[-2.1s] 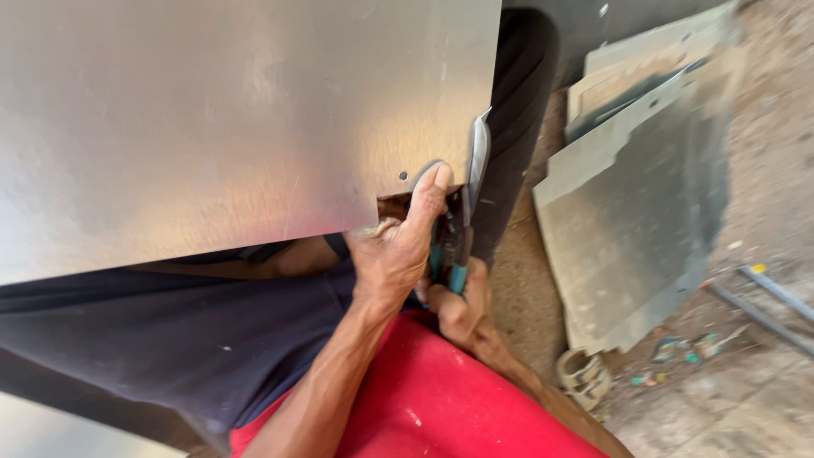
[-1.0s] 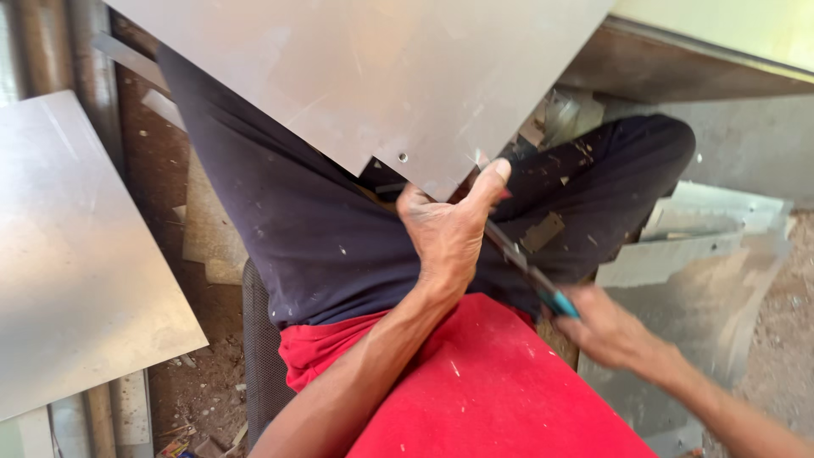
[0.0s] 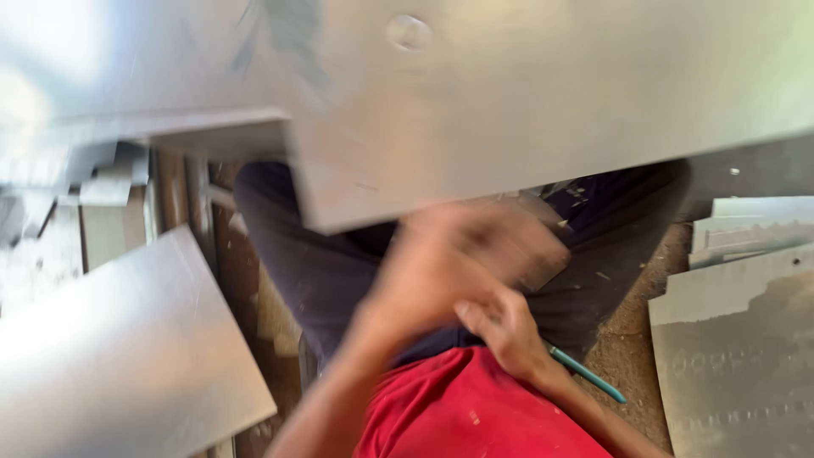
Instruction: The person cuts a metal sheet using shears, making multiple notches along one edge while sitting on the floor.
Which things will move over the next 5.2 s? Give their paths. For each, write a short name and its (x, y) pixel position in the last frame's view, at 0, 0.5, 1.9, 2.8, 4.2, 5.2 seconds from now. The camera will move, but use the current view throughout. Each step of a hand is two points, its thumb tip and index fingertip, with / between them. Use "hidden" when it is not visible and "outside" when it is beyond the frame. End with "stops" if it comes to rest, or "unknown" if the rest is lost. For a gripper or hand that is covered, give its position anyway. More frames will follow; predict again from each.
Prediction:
teal-handled metal shears: (560, 356) (560, 356) (560, 356) (560, 356) (560, 356) (571, 306)
large metal sheet with embossed ring: (521, 83) (660, 80) (456, 130) (461, 160) (461, 160) (407, 226)
left hand: (523, 239)/(526, 233) (502, 3)/(490, 23) (623, 237)/(715, 192) (588, 240)/(660, 213) (649, 264)/(640, 278) (481, 320)/(474, 319)
right hand: (463, 308)/(456, 293) (664, 261)/(662, 268) (602, 321)/(596, 299) (805, 277)/(799, 269) (614, 385)/(616, 349) (627, 350)/(586, 328)

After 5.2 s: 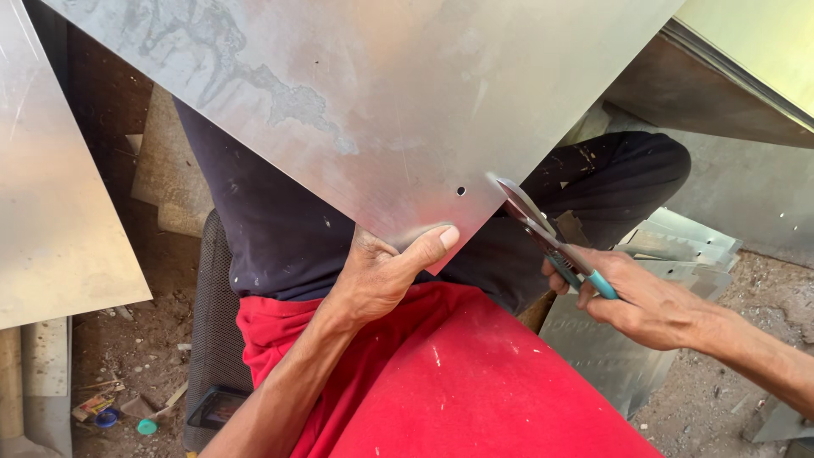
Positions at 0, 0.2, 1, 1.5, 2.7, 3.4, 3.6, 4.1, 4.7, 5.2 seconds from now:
teal-handled metal shears: (553, 244) (555, 242) (576, 259) (585, 248) (550, 265) (564, 309) stops
large metal sheet with embossed ring: (369, 95) (366, 98) (506, 62) (510, 48) outside outside outside outside outside outside
large metal sheet with folded edge: hidden hidden hidden outside outside outside outside outside (745, 339) (769, 311)
left hand: (451, 234)/(441, 231) (435, 233)/(424, 210) (651, 177)/(646, 172) (621, 181)/(614, 179) (592, 204)/(599, 166) (230, 103)/(244, 129) (375, 72)/(373, 86) outside (774, 374)/(732, 363) outside/(766, 226)
right hand: (591, 306)/(549, 271) (599, 298)/(577, 279) (557, 320)/(547, 267) (563, 296)/(551, 270) (549, 308)/(573, 295) (676, 242)/(682, 265) (811, 240)/(802, 248) outside (707, 379)/(730, 416) (693, 408)/(679, 399)

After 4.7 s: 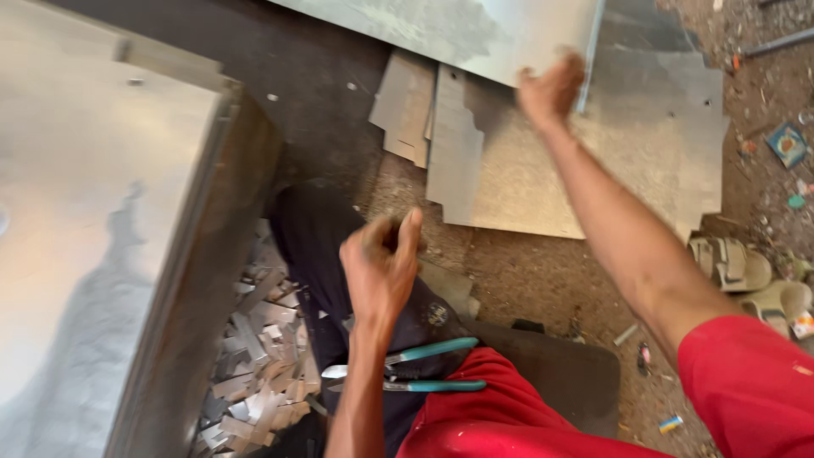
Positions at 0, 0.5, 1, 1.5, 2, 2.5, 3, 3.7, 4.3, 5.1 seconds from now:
large metal sheet with folded edge: (477, 32) (417, 71) (464, 89) (213, 176) (121, 358) (120, 368) (178, 316) stops
left hand: (422, 204)/(419, 235) (331, 87)/(321, 104) (356, 81)/(357, 117) (259, 275)/(295, 316) (210, 411)/(235, 396) (237, 429)/(213, 436) (275, 390)/(266, 383) (295, 307)/(307, 236) (304, 303)/(298, 237) (303, 316)/(301, 242)
right hand: (531, 63)/(575, 36) (534, 144)/(532, 142) (529, 216)/(521, 220) (500, 210)/(501, 208) (350, 146)/(354, 140) (310, 124)/(312, 127) (388, 198)/(390, 213) (403, 211)/(405, 196) (394, 232)/(369, 242) (403, 213)/(399, 194)

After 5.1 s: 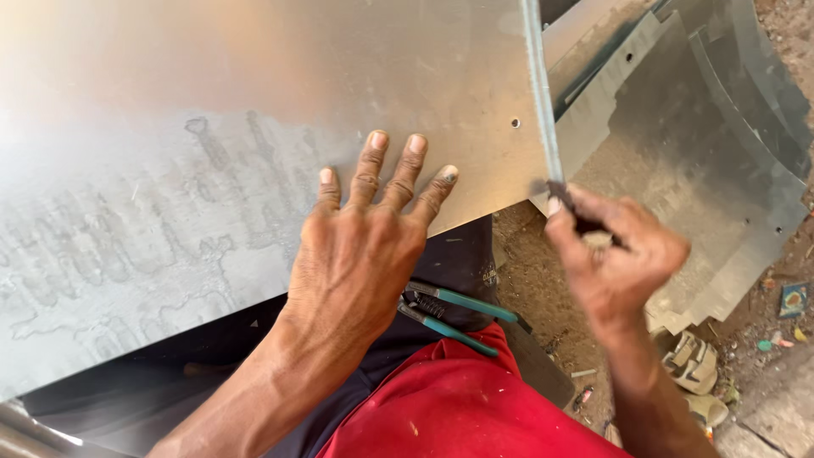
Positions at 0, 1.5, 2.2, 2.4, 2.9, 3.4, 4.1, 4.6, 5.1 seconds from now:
teal-handled metal shears: (432, 307) (498, 316) (434, 330) (489, 294) (494, 269) (493, 256) (480, 231) (503, 250) (527, 251)
large metal sheet with folded edge: (229, 146) (294, 205) (266, 258) (290, 225) (283, 188) (309, 197) (292, 189) (250, 180) (260, 127)
left hand: (389, 236)/(448, 162) (306, 383)/(295, 369) (345, 393)/(349, 377) (329, 363)/(332, 355) (442, 209)/(438, 202) (446, 215)/(440, 206) (449, 237)/(450, 232) (426, 244)/(416, 226) (470, 164)/(469, 156)
right hand: (563, 206)/(565, 182) (559, 316)/(535, 282) (527, 340)/(502, 320) (564, 309)/(566, 296) (508, 350)/(469, 306) (489, 317)/(475, 301) (478, 296)/(467, 290) (517, 310)/(518, 308) (509, 335)/(480, 288)

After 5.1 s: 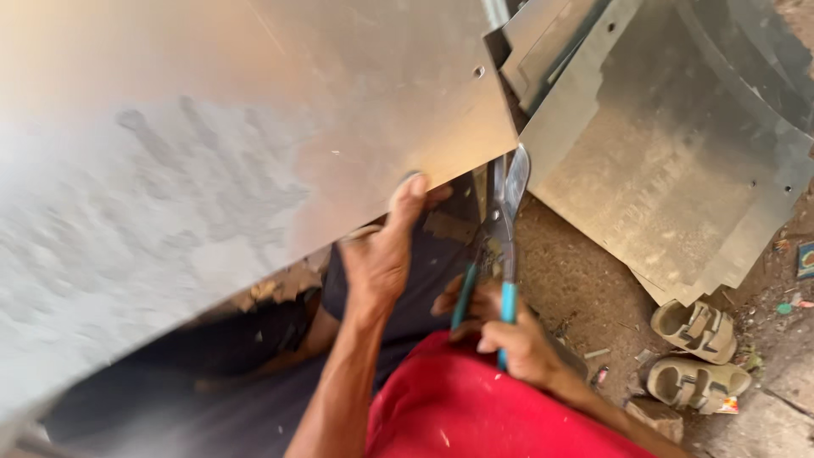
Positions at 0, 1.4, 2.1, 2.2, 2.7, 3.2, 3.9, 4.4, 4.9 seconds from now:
teal-handled metal shears: (496, 248) (445, 297) (401, 316) (394, 310) (466, 286) (478, 259) (491, 260) (475, 261) (513, 232)
large metal sheet with folded edge: (216, 140) (157, 272) (168, 297) (161, 297) (169, 271) (226, 199) (227, 199) (225, 192) (230, 187)
left hand: (424, 166)/(425, 157) (286, 354)/(258, 334) (282, 380)/(254, 341) (285, 381)/(255, 344) (259, 348)/(278, 343) (407, 209)/(423, 195) (400, 221)/(398, 207) (407, 204)/(405, 195) (392, 204)/(399, 193)
right hand: (485, 335)/(453, 289) (495, 341)/(463, 310) (456, 351)/(454, 341) (451, 344)/(452, 333) (509, 335)/(483, 313) (484, 340)/(468, 318) (525, 334)/(522, 322) (484, 362)/(464, 326) (533, 292)/(531, 282)

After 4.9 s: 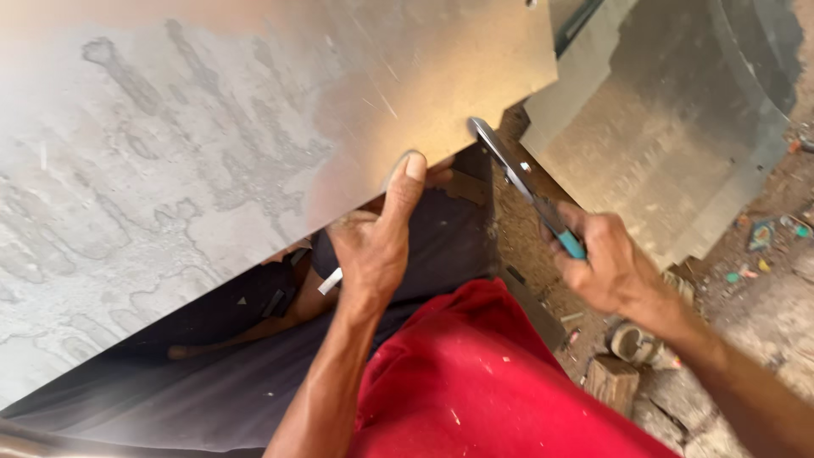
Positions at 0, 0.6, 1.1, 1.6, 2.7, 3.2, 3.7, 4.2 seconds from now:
teal-handled metal shears: (532, 197) (520, 196) (460, 217) (451, 252) (456, 248) (454, 248) (443, 226) (469, 241)
large metal sheet with folded edge: (223, 127) (219, 121) (194, 130) (126, 98) (106, 104) (123, 103) (109, 108) (133, 210)
left hand: (416, 159)/(423, 146) (425, 156)/(419, 141) (429, 150)/(420, 133) (477, 142)/(441, 119) (469, 130)/(468, 107) (495, 127)/(468, 99) (287, 248)/(293, 225) (262, 217)/(302, 201)
right hand: (549, 263)/(546, 252) (559, 276)/(549, 259) (445, 317)/(439, 303) (464, 314)/(461, 307) (471, 299)/(457, 300) (474, 301)/(457, 302) (474, 296)/(457, 295) (522, 317)/(492, 282)

